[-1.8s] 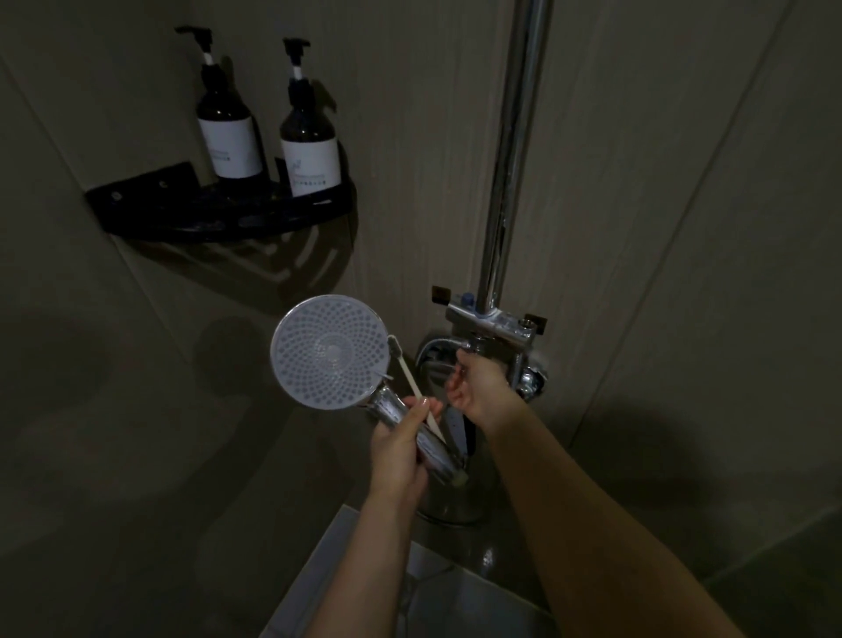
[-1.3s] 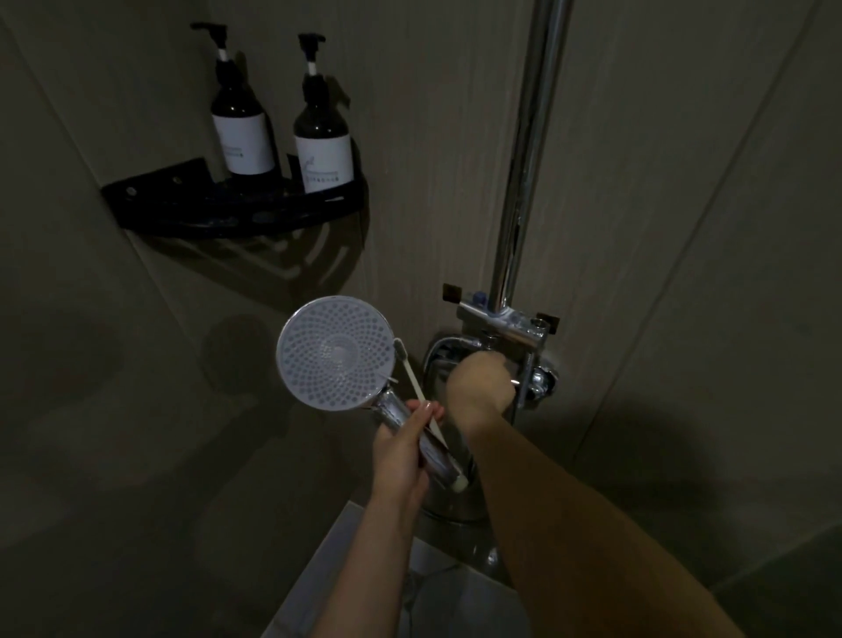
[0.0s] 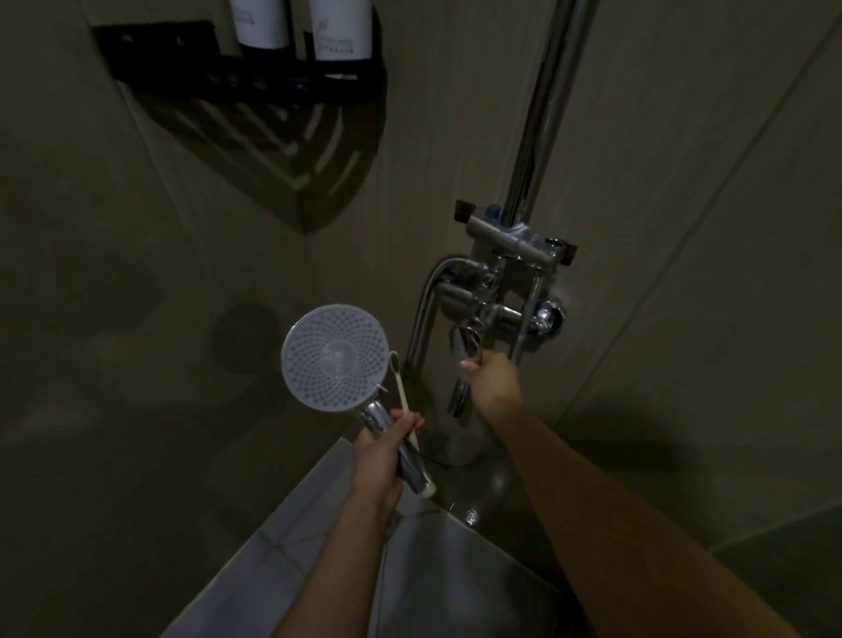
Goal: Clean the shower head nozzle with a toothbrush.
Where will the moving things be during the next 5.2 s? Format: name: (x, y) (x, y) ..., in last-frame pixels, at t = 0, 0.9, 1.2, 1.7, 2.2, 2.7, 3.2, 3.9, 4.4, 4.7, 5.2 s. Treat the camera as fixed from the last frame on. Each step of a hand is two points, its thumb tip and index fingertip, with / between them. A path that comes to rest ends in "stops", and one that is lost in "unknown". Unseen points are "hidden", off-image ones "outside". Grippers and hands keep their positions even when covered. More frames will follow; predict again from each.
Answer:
chrome handheld shower head: (346, 374) (373, 384) (369, 388) (356, 414) (347, 391) (339, 385) (292, 335) (271, 227) (246, 100) (229, 27) outside
white toothbrush: (404, 400) (425, 410) (422, 415) (437, 427) (457, 441) (473, 437) (422, 385) (394, 188) outside outside outside
left hand: (412, 418)/(402, 415) (433, 430)/(423, 428) (432, 435)/(423, 432) (421, 449)/(414, 445) (399, 430)/(393, 426) (395, 427)/(387, 425) (357, 377)/(346, 375) (336, 304)/(315, 317) (317, 238)/(286, 253) (311, 186)/(278, 191) (295, 167)/(255, 177)
right hand: (470, 362)/(467, 367) (464, 361)/(460, 362) (435, 405)/(436, 421) (431, 420)/(423, 430) (452, 434)/(451, 450) (458, 437)/(474, 444) (433, 386)/(434, 391) (411, 206)/(394, 228) outside/(416, 11) outside outside

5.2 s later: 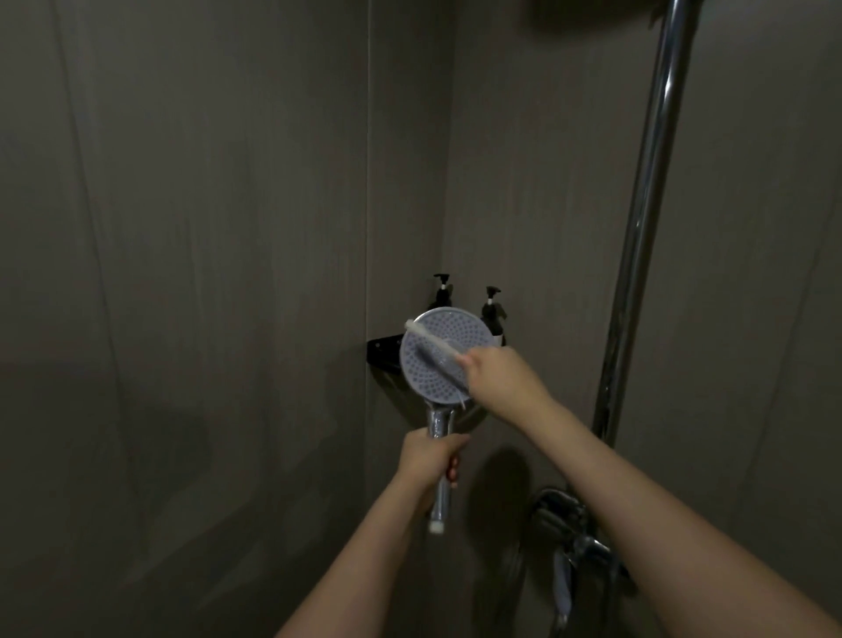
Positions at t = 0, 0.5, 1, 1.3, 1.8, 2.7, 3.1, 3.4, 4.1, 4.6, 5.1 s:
chrome handheld shower head: (443, 378) (442, 370) (440, 376) (446, 376) (442, 382) (448, 394) (432, 394) (427, 392) (420, 393) (436, 388) (438, 392)
white toothbrush: (453, 351) (436, 372) (491, 340) (491, 347) (474, 387) (502, 373) (466, 417) (468, 417) (491, 433) (462, 431) (468, 406)
left hand: (468, 438)/(454, 444) (465, 437)/(452, 444) (466, 445)/(450, 449) (471, 443)/(454, 450) (468, 452)/(454, 460) (471, 464)/(457, 474) (460, 466)/(445, 475) (452, 466)/(437, 471) (451, 462)/(433, 468) (460, 460)/(446, 468) (461, 462)/(446, 470)
right hand: (462, 355)/(463, 378) (449, 374)/(455, 391) (493, 349)/(487, 375) (493, 354)/(490, 383) (490, 388)/(483, 400) (504, 384)/(502, 399) (479, 403)/(477, 421) (478, 413)/(481, 435) (500, 429)/(506, 452) (474, 413)/(485, 445) (475, 409)/(490, 437)

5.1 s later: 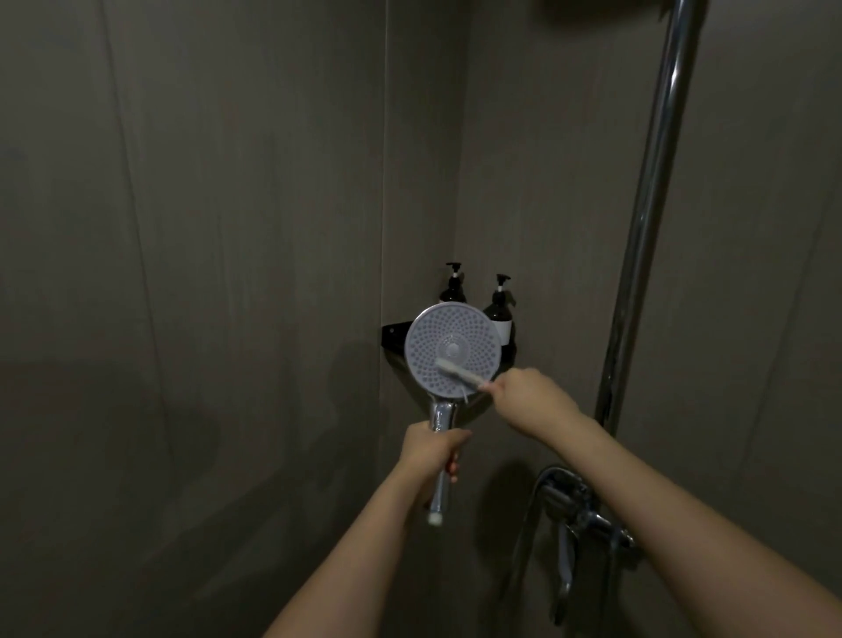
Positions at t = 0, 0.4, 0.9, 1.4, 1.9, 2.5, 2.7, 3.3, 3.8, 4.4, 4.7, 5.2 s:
chrome handheld shower head: (450, 368) (433, 352) (437, 353) (447, 356) (454, 358) (448, 361) (452, 365) (461, 357) (468, 362) (461, 349) (458, 346) (464, 339)
white toothbrush: (478, 380) (491, 365) (461, 373) (479, 364) (500, 343) (463, 402) (507, 322) (464, 377) (492, 299) (461, 364) (478, 341) (520, 321)
left hand: (471, 433)/(457, 438) (462, 416)/(447, 420) (461, 421)/(447, 425) (471, 424)/(457, 428) (474, 427)/(461, 432) (469, 431)/(457, 435) (468, 434)/(455, 437) (477, 427)/(464, 431) (483, 433)/(468, 435) (477, 423)/(461, 424) (476, 417)/(462, 419) (485, 411)/(471, 415)
right hand: (484, 383)/(498, 409) (495, 373)/(503, 397) (476, 368)/(483, 395) (489, 361)/(494, 390) (499, 360)/(496, 385) (475, 390)/(475, 407) (514, 329)/(507, 350) (473, 367)/(483, 401) (493, 314)/(489, 321) (478, 344)/(476, 355) (486, 343)/(479, 376) (513, 331)/(514, 363)

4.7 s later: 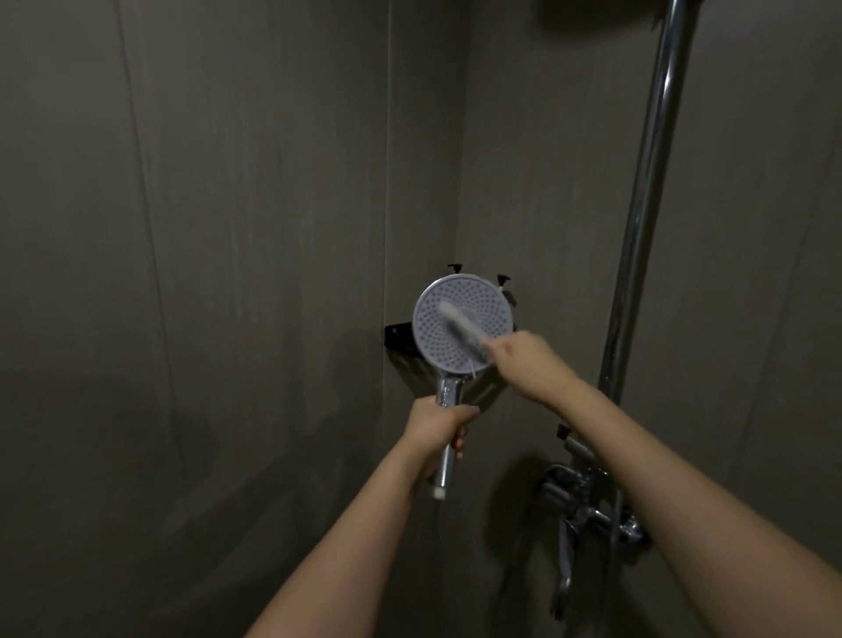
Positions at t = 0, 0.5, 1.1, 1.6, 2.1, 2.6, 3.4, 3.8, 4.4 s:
chrome handheld shower head: (459, 342) (465, 336) (511, 275) (496, 240) (511, 252) (495, 249) (477, 240) (485, 244) (471, 255)
white toothbrush: (479, 337) (519, 318) (570, 255) (508, 287) (511, 354) (523, 339) (513, 340) (514, 378) (510, 385)
left hand: (477, 411)/(463, 413) (486, 405)/(472, 408) (516, 381)/(506, 387) (504, 366)/(493, 354) (514, 376)/(508, 366) (453, 315)/(506, 355) (442, 319)/(503, 347) (443, 319)/(500, 338) (435, 329)/(496, 349)
right hand: (487, 339)/(479, 370) (512, 327)/(513, 358) (538, 254)/(531, 259) (516, 282)/(543, 320) (513, 348)/(548, 366) (524, 336)/(560, 357) (512, 343)/(547, 369) (518, 372)/(552, 395) (513, 378)/(547, 396)

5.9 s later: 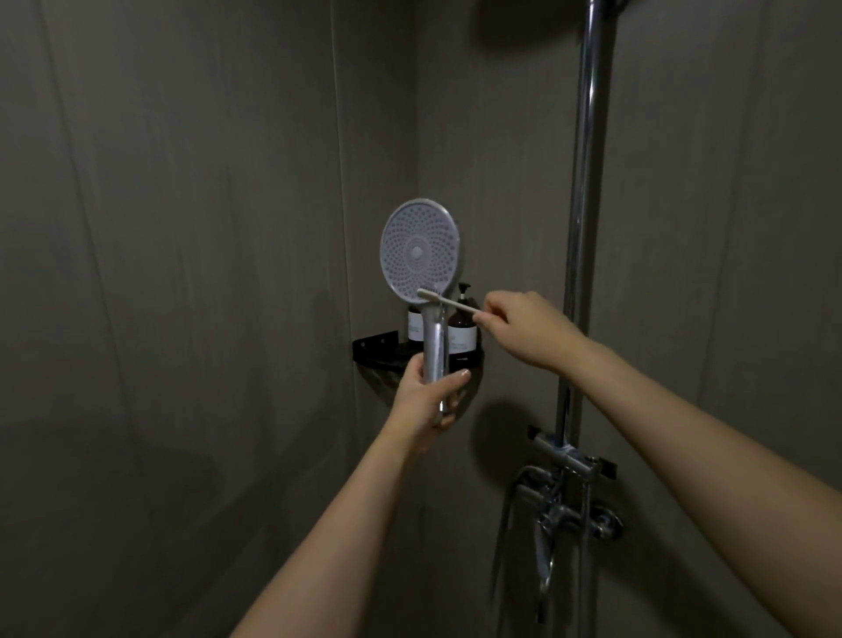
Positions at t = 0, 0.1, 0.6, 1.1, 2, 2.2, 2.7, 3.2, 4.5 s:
chrome handheld shower head: (422, 270) (413, 277) (420, 297) (422, 302) (395, 334) (399, 335) (396, 344) (395, 344) (408, 330)
white toothbrush: (464, 306) (467, 308) (468, 307) (473, 342) (490, 404) (484, 406) (472, 410) (469, 414) (428, 314)
left hand: (468, 376)/(456, 358) (464, 371)/(456, 356) (448, 390)/(453, 380) (436, 352)/(454, 379) (399, 348)/(431, 374) (402, 349)/(434, 377) (400, 355)/(433, 379) (402, 360)/(436, 381) (407, 390)/(389, 392)
right hand: (471, 311)/(486, 333) (474, 316)/(484, 331) (477, 315)/(479, 329) (474, 349)/(485, 365) (500, 401)/(517, 411) (494, 401)/(510, 411) (485, 405)/(502, 415) (481, 414)/(498, 425) (437, 317)/(438, 331)

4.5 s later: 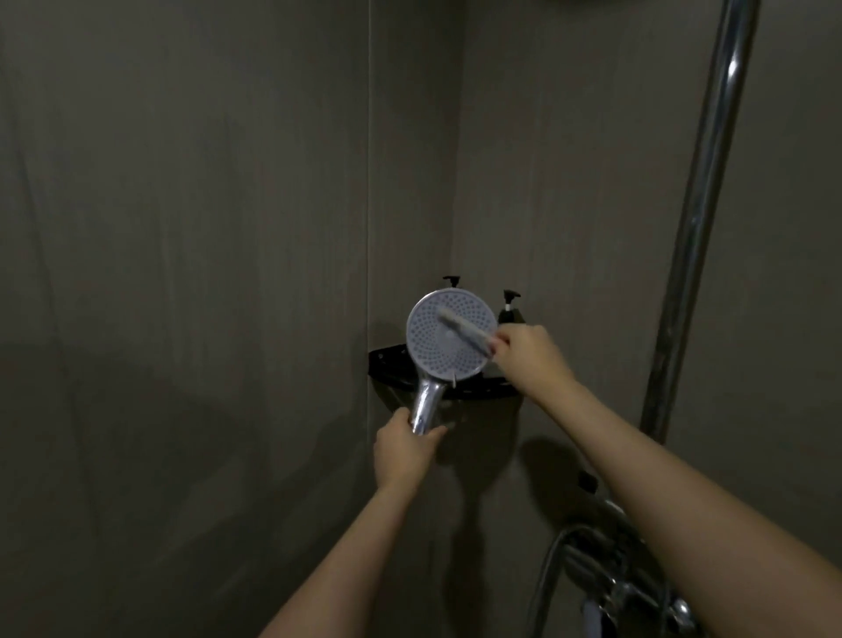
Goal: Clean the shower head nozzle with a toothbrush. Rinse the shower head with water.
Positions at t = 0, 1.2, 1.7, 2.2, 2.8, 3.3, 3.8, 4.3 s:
chrome handheld shower head: (447, 350) (407, 303) (485, 377) (521, 499) (515, 602) outside outside outside
white toothbrush: (480, 334) (430, 371) (430, 371) (430, 371) hidden hidden hidden hidden
left hand: (443, 427)/(420, 429) (411, 364)/(398, 366) (496, 461)/(473, 453) (543, 571)/(540, 575) outside outside outside outside
right hand: (490, 338)/(488, 355) (418, 338)/(414, 340) (475, 415)/(472, 400) (528, 541)/(521, 529) outside/(526, 637) outside (592, 628)/outside (589, 620)/outside

